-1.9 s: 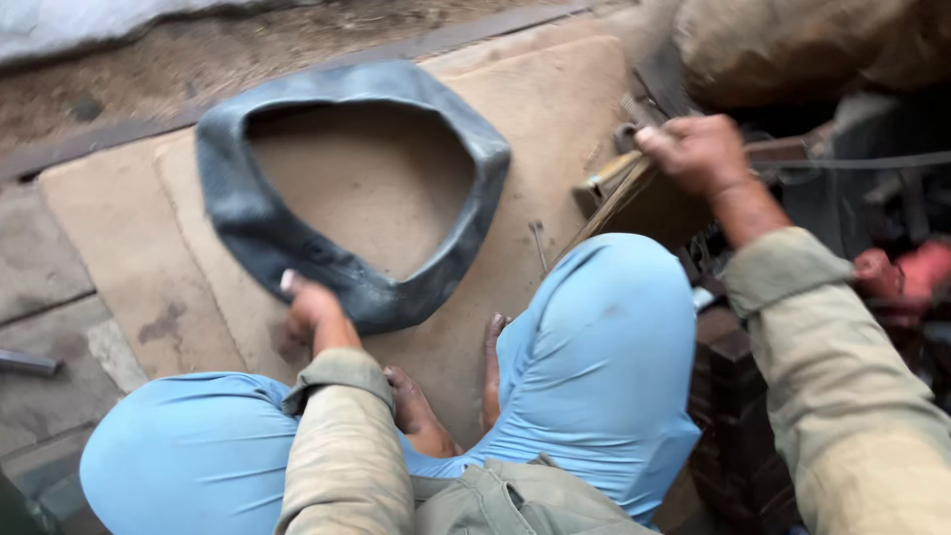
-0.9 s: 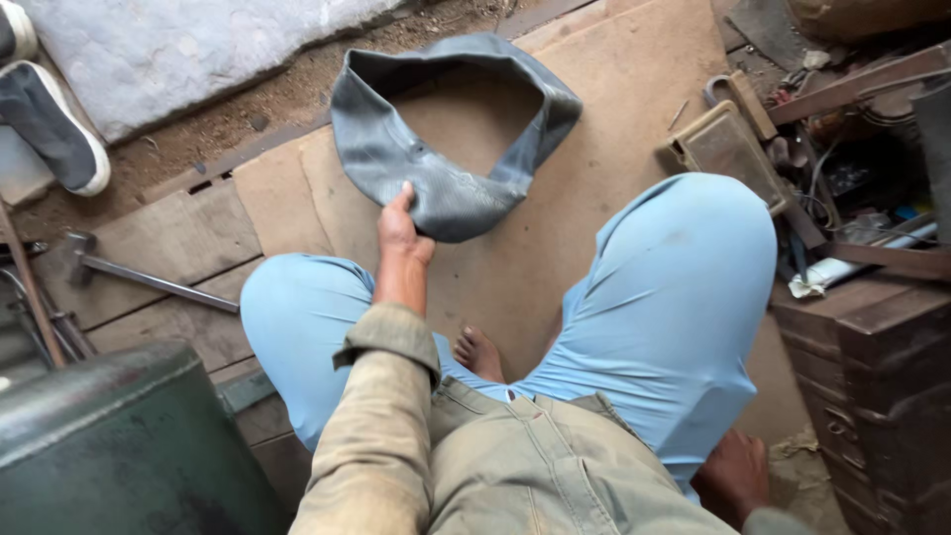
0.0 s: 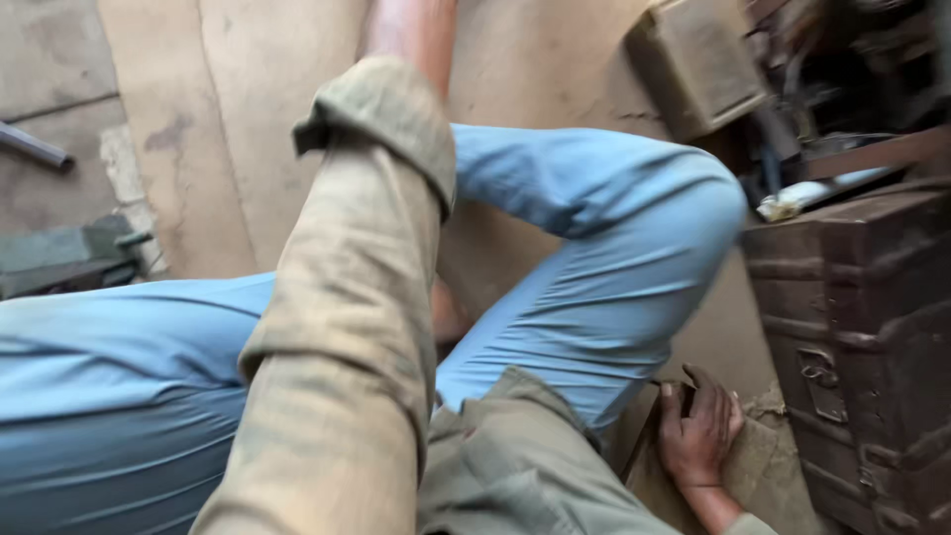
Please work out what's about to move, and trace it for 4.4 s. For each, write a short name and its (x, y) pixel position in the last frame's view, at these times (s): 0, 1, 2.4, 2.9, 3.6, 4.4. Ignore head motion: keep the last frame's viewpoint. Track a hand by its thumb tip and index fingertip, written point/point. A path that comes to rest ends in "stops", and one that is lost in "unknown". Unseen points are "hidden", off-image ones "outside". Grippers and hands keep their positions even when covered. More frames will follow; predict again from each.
grey rubber inner tube: outside (422, 112) (435, 85) (430, 78) (427, 91) (428, 69)
left hand: (423, 52)/(438, 52) (350, 66)/(330, 107) (385, 37)/(397, 39) (362, 39)/(373, 50) (346, 6)/(372, 32) (371, 31)/(402, 31)
right hand: (672, 390)/(697, 378) (448, 87)/(455, 76) (417, 60)/(412, 77) (460, 26)/(467, 48) (442, 34)/(457, 31) (460, 143)/(451, 116)

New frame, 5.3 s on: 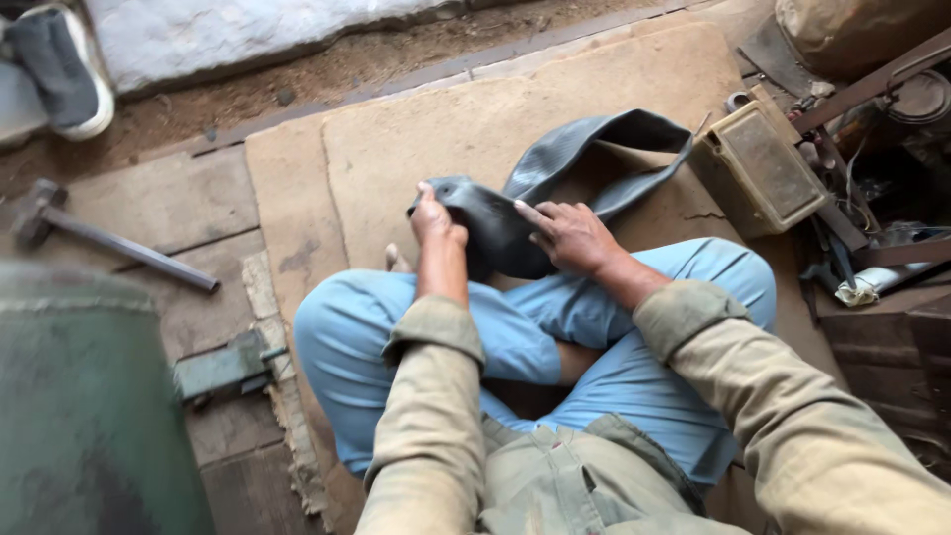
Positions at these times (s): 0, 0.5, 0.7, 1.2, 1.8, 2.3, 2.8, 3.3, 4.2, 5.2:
grey rubber inner tube: (520, 201) (526, 197) (547, 201) (544, 230) (544, 234) (521, 223) stops
olive plastic box with hinged lid: (758, 168) (758, 168) (758, 168) (758, 168) (730, 207) (705, 230) (704, 226) (741, 226) (747, 233) (756, 231)
red and white glue carton: hidden hidden hidden hidden hidden hidden hidden (730, 242) (768, 199) (770, 195)
left hand: (417, 186)/(441, 179) (432, 204)/(455, 197) (434, 214)/(459, 213) (431, 223)/(455, 227) (454, 226)/(465, 229) (634, 227)/(625, 200) (679, 251)/(667, 220) (689, 264)/(692, 227) (692, 254)/(687, 235) (685, 251)/(689, 236)
right hand: (536, 238)/(518, 206) (521, 267)/(515, 261) (517, 291)/(525, 283) (512, 295)/(521, 289) (726, 261)/(792, 206) (715, 247)/(760, 234) (684, 243)/(745, 191) (794, 207)/(795, 202) (736, 236)/(738, 232) (758, 246)/(785, 246)

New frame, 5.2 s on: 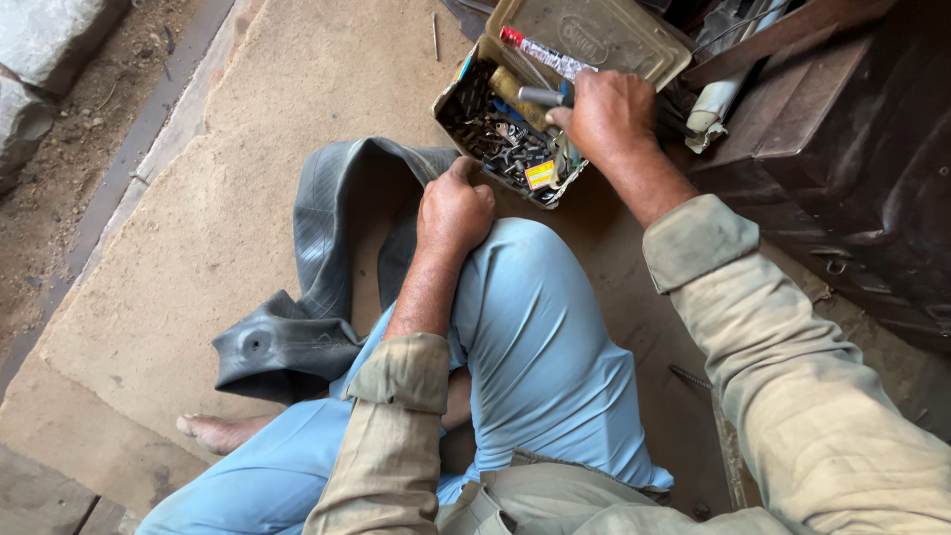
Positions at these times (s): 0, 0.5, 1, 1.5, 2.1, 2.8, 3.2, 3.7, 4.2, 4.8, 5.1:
olive plastic box with hinged lid: (538, 104) (537, 95) (531, 93) (531, 92) (529, 76) stops
flat white strip: hidden (525, 89) (509, 139) stops
metal tube valve stem: hidden hidden (502, 146) (528, 83) (452, 102) (196, 298) (141, 302) (152, 288) (157, 288) (159, 283) (151, 290)
left hand: (479, 192)/(476, 163) (476, 188)/(471, 162) (475, 189)/(466, 161) (472, 186)/(466, 160) (461, 169)/(455, 135) (193, 312)/(189, 297) (130, 313)/(153, 303) (127, 310)/(148, 304) (132, 307)/(152, 300) (146, 297)/(163, 290) (133, 303)/(150, 294)
right hand: (553, 114)/(578, 94) (494, 126)/(486, 114) (500, 152)/(503, 111) (521, 101)/(522, 75) (468, 99)/(452, 87) (186, 268)/(220, 285) (144, 300)/(136, 286) (144, 261)/(173, 267) (151, 258)/(176, 271) (151, 268)/(174, 269) (153, 277)/(163, 266)

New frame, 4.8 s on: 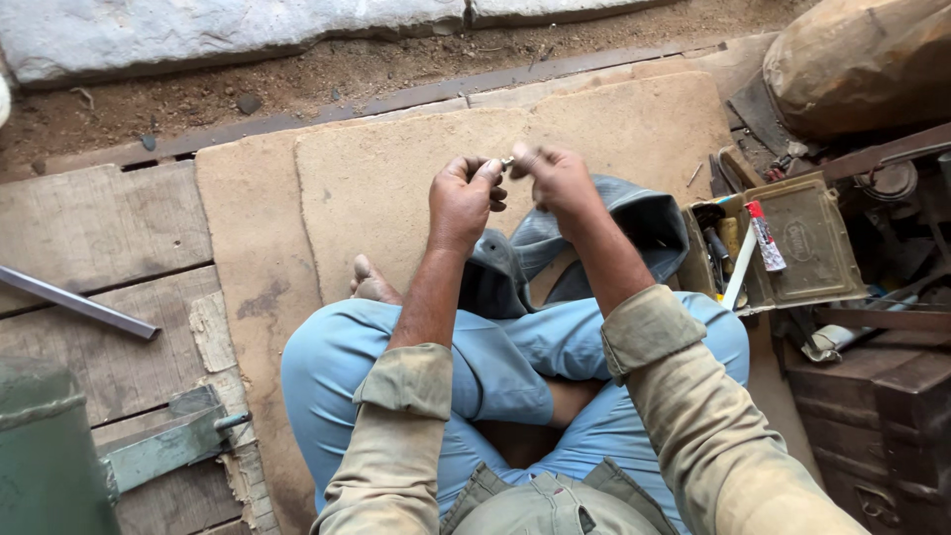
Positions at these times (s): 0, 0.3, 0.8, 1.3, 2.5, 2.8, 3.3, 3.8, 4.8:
right hand: (518, 152)/(514, 165) (515, 158)/(513, 157) (515, 157)/(512, 155) (517, 158)/(511, 163) (525, 156)/(512, 159) (507, 162)/(503, 164) (512, 167)/(510, 158) (509, 171)/(505, 155) (535, 171)/(521, 148)

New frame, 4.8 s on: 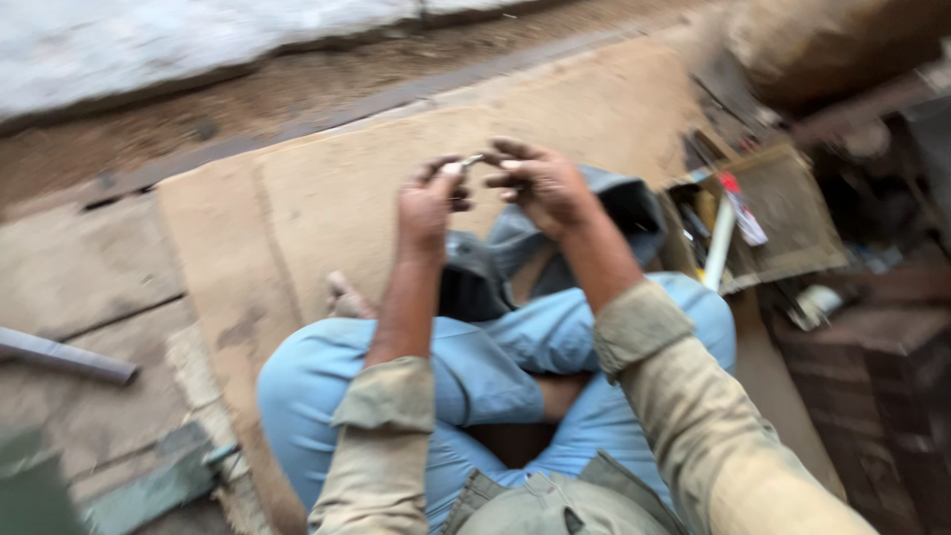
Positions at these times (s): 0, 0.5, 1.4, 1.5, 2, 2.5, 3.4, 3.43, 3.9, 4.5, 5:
metal tube valve stem: (470, 160) (506, 183) (538, 158) (534, 157) (543, 139) (618, 156) hidden hidden hidden hidden hidden
left hand: (455, 166)/(460, 157) (495, 178)/(505, 180) (521, 155)/(525, 148) (527, 155)/(532, 146) (532, 137)/(535, 127) (607, 154)/(616, 144) (634, 237)/(646, 219) (633, 238)/(647, 218) (626, 243)/(647, 219) stops
right hand: (503, 162)/(488, 139) (521, 169)/(511, 169) (561, 152)/(556, 158) (559, 145)/(557, 162) (568, 169)/(556, 146) (703, 156)/(704, 150) (662, 226)/(651, 210) (665, 231)/(651, 215) (659, 251)/(638, 223) (650, 226)/(648, 218) (641, 235)/(639, 223)

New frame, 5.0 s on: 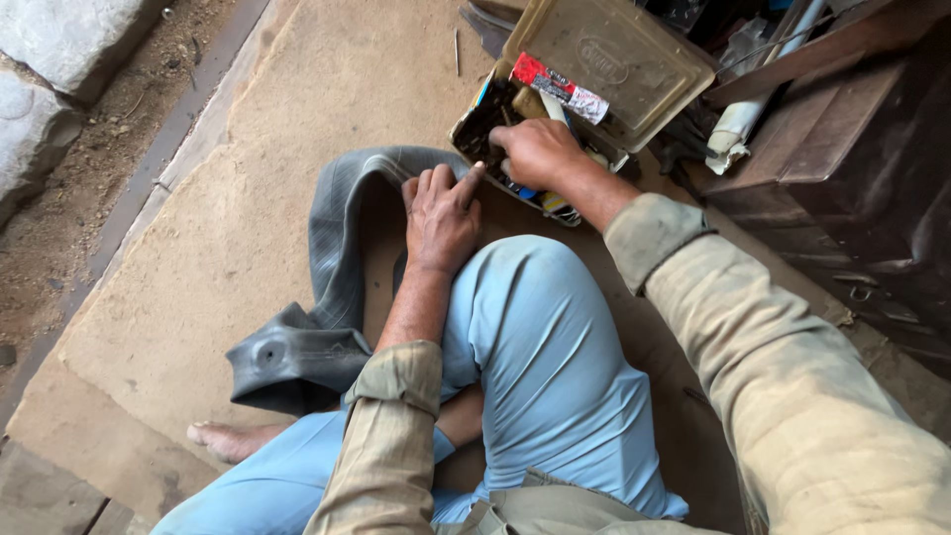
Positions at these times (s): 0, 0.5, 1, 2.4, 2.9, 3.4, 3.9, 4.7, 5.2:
metal tube valve stem: hidden hidden hidden hidden (236, 318) (194, 326) (190, 318) (192, 310) (184, 326)
left hand: (475, 204)/(482, 163) (473, 204)/(480, 164) (473, 203)/(482, 162) (411, 183)/(416, 158) (214, 326)/(218, 310) (176, 335)/(189, 323) (172, 331)/(188, 320) (169, 328)/(183, 319) (170, 337)/(176, 321)
right hand: (510, 161)/(501, 148) (542, 127)/(538, 128) (498, 156)/(495, 134) (514, 121)/(510, 111) (233, 301)/(244, 303) (187, 320)/(189, 310) (198, 311)/(195, 297) (207, 296)/(196, 288) (183, 317)/(192, 311)

